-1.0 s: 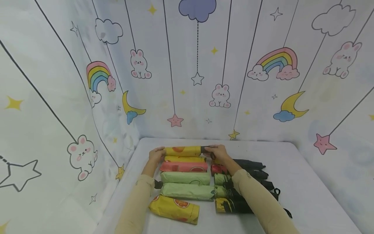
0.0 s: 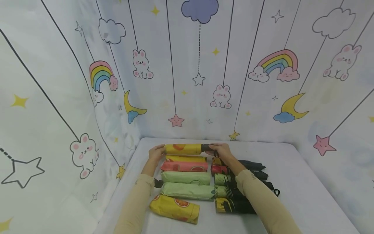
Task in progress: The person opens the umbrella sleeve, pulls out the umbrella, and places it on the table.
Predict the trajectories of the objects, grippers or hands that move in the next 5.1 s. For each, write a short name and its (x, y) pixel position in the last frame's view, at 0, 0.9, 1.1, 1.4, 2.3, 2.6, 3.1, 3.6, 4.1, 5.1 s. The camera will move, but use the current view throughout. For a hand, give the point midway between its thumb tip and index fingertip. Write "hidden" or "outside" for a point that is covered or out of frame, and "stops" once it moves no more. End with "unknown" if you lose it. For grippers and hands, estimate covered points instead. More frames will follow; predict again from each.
black folded umbrella with yellow tip: (205, 148) (205, 146) (205, 146) (205, 146) (206, 147) (206, 147) (209, 147) (210, 147) (212, 147) (214, 147)
right hand: (211, 145) (213, 144) (214, 143) (215, 143) (218, 143) (220, 144) (223, 143) (225, 143) (228, 143) (233, 143)

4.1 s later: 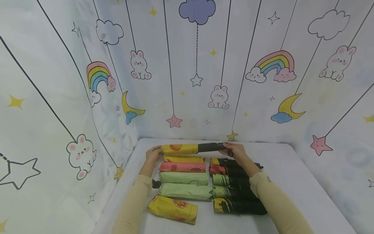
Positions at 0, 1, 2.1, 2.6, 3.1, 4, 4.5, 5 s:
black folded umbrella with yellow tip: (210, 147) (212, 147) (216, 148) (219, 148) (223, 148) (231, 151) (233, 153) (234, 155)
right hand: (226, 143) (231, 144) (237, 144) (241, 144) (246, 145) (253, 147) (257, 149) (258, 153)

